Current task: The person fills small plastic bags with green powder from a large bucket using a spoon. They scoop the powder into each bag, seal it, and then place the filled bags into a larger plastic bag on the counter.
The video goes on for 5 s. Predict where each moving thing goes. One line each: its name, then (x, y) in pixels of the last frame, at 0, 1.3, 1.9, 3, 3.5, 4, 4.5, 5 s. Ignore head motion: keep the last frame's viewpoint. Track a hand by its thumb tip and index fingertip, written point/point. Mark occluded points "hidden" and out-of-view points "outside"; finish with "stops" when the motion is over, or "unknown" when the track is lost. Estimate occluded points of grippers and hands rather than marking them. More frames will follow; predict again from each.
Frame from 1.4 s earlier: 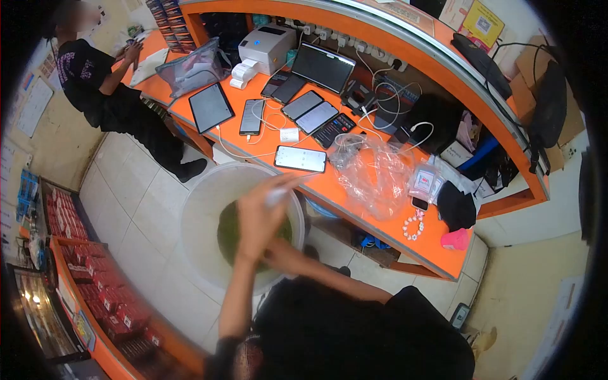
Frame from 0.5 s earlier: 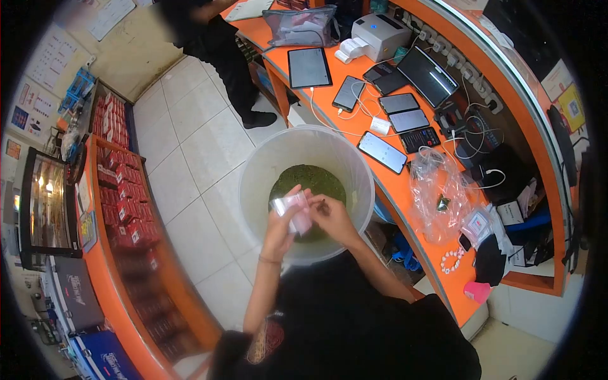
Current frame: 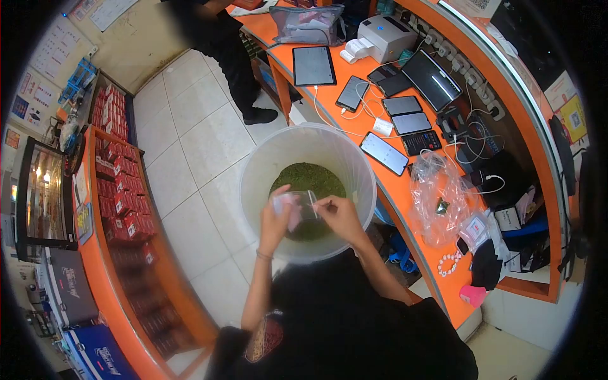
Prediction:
dark long-handled spoon: (331, 208) (320, 204) (285, 182) hidden (314, 198) (318, 186) (327, 196) (317, 178)
bunch of empty small plastic bags: (285, 209) (281, 218) (242, 214) (245, 212) (243, 211) (284, 198) (281, 200) (285, 211)
small clear zip bag: (304, 204) (295, 205) (248, 203) (250, 202) (249, 199) (291, 188) (291, 189) (298, 204)
left hand: (293, 201)/(292, 185) (297, 208)/(288, 195) (261, 200)/(234, 185) (262, 196)/(233, 184) (262, 195)/(235, 183) (302, 196)/(280, 172) (301, 197)/(272, 166) (301, 218)/(289, 176)
right hand: (316, 205)/(317, 203) (308, 200)/(315, 193) (280, 177)/(284, 180) (273, 212)/(281, 215) (336, 169)/(327, 180) (349, 202)/(345, 195) (333, 230)/(328, 220) (314, 207)/(304, 202)

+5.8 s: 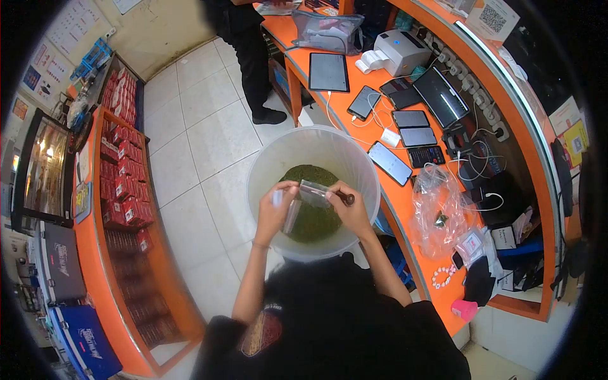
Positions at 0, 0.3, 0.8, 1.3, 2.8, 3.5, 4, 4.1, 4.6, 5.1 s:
dark long-handled spoon: (346, 198) (339, 199) hidden hidden (341, 204) (341, 204) (340, 203) (341, 204) (331, 183) hidden
bunch of empty small plastic bags: (283, 205) (291, 206) (287, 198) (404, 162) (301, 203) (313, 213) (298, 203) (309, 208) (283, 206) (270, 207)
small clear zip bag: (313, 195) (314, 198) (308, 202) (421, 172) (444, 226) (444, 226) (444, 226) (444, 226) (444, 226) hidden
small clear zip bag: hidden hidden hidden hidden (312, 190) (317, 209) (318, 194) (317, 196) (290, 194) (278, 193)
left hand: (294, 186)/(295, 183) (304, 191)/(303, 190) (307, 190)/(305, 188) (423, 165)/(417, 158) (321, 197)/(317, 200) (319, 210)/(315, 207) (309, 201)/(306, 195) (316, 203)/(316, 193) (306, 200)/(287, 176) (291, 194)/(264, 175)
right hand: (326, 192)/(328, 194) (323, 196)/(324, 197) (328, 201)/(329, 197) (335, 212)/(337, 210) (321, 202)/(327, 204) (326, 207)/(331, 207) (333, 198)/(339, 185) (332, 198)/(339, 184) (326, 178)/(329, 181) (279, 206)/(277, 206)

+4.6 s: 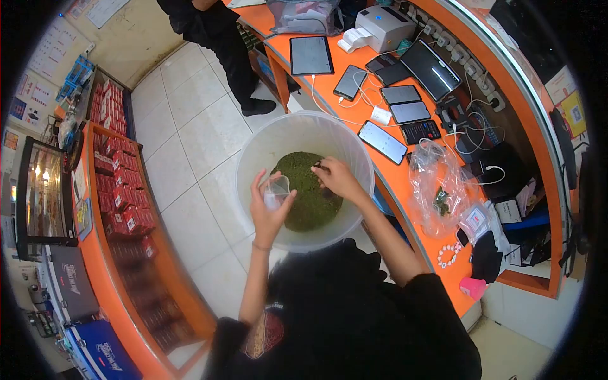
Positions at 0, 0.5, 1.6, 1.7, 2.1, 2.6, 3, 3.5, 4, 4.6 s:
dark long-handled spoon: (320, 169) hidden (304, 182) (321, 173) (326, 185) (333, 190) (322, 185) (333, 187) (343, 189) (341, 186)
bunch of empty small plastic bags: (272, 199) (258, 202) (280, 183) (279, 184) (278, 195) (274, 196) (284, 196) (295, 166) (306, 185) (278, 187)
small clear zip bag: (278, 186) (276, 183) (292, 175) (292, 173) (302, 186) (306, 188) (307, 196) (298, 160) (456, 212) (456, 212)
left hand: (295, 190)/(272, 169) (278, 186)/(249, 170) (300, 180)/(273, 150) (298, 181)/(272, 150) (300, 194)/(298, 169) (289, 179)/(289, 177) (304, 187)/(303, 185) (313, 156)/(308, 154) (321, 168)/(311, 147) (294, 175)/(291, 170)
right hand: (315, 165)/(319, 167) (270, 199)/(269, 199) (322, 220)/(321, 211) (328, 215)/(327, 205) (305, 194)/(302, 184) (315, 181)/(316, 184) (312, 191)/(314, 186) (322, 201)/(326, 202) (328, 181)/(329, 181) (328, 175)/(327, 177)

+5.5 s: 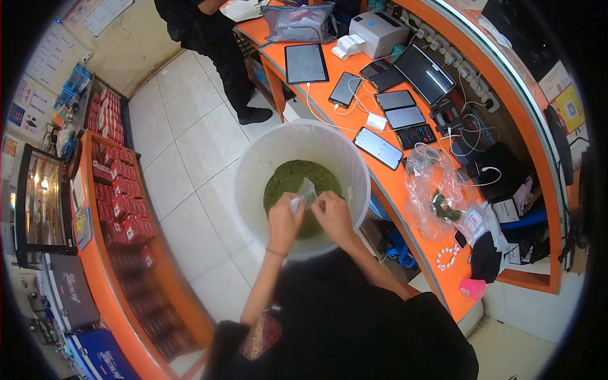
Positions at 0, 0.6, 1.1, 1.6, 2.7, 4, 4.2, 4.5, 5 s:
dark long-handled spoon: (322, 194) (313, 194) (305, 198) (297, 202) hidden (327, 192) (327, 193) (318, 192) hidden
bunch of empty small plastic bags: (295, 204) (294, 213) (257, 212) (244, 211) (270, 196) (272, 208) (274, 207) (273, 205) (257, 200)
small clear zip bag: (306, 192) (299, 198) (261, 198) (249, 198) (279, 185) (298, 199) (300, 197) (296, 198) (286, 193)
left hand: (303, 198)/(296, 198) (306, 209)/(298, 183) (274, 199)/(252, 183) (263, 196)/(237, 181) (288, 191)/(258, 162) (283, 188)/(283, 186) (285, 186)/(285, 185) (288, 189)/(288, 187) (269, 184)/(267, 184)
right hand: (314, 200)/(320, 196) (306, 198)/(309, 186) (289, 208)/(292, 209) (312, 178)/(306, 186) (330, 224)/(321, 216) (309, 192)/(310, 193) (310, 190)/(313, 191) (305, 189)/(308, 190) (313, 207)/(316, 206)

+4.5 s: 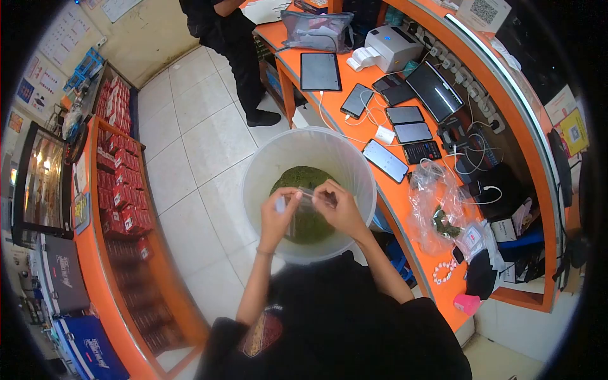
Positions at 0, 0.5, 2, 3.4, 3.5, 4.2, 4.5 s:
dark long-handled spoon: (328, 199) hidden hidden hidden hidden hidden (290, 187)
bunch of empty small plastic bags: (282, 207) (267, 201) (288, 205) (292, 210) (302, 220) (258, 210) (254, 210)
small clear zip bag: hidden hidden (301, 208) (311, 193) (307, 197) (266, 194) (259, 197)
left hand: (299, 193)/(298, 191) (279, 186)/(277, 186) (301, 198)/(298, 179) (304, 201)/(299, 186) (317, 216)/(317, 192) (280, 202)/(256, 179) (274, 201)/(252, 180)
right hand: (315, 195)/(318, 196) (321, 212)/(324, 212) (311, 207)/(308, 210) (323, 197)/(331, 185) (318, 199)/(326, 187) (291, 174)/(291, 175) (279, 182)/(276, 187)

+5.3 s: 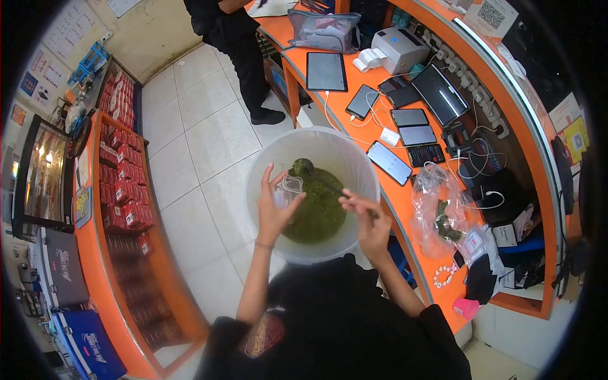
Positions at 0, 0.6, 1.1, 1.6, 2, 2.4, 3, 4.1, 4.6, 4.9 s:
dark long-handled spoon: (329, 188) (319, 200) (313, 207) (323, 186) (332, 191) (338, 194) (332, 199) hidden hidden hidden
bunch of empty small plastic bags: (281, 198) (272, 201) (261, 200) (279, 195) (279, 198) (294, 206) (279, 204) (269, 182) (335, 192) (315, 202)
small clear zip bag: (292, 186) (280, 190) (267, 191) (286, 185) (288, 188) (307, 198) (305, 198) (294, 177) hidden hidden
left hand: (303, 193)/(271, 162) (292, 195)/(264, 166) (281, 190)/(250, 166) (296, 192)/(265, 161) (294, 195)/(263, 162) (306, 209)/(296, 169) (293, 192)/(294, 190) (283, 170)/(280, 170) (358, 181)/(350, 158) (326, 189)/(319, 168)
right hand: (361, 201)/(356, 194) (316, 215)/(319, 216) (327, 189)/(325, 193) (345, 210)/(350, 203) (345, 231)/(339, 224) (315, 209)/(306, 200) (318, 193)/(320, 198) (321, 220)/(323, 217) (351, 195)/(350, 193) (323, 200)/(325, 195)

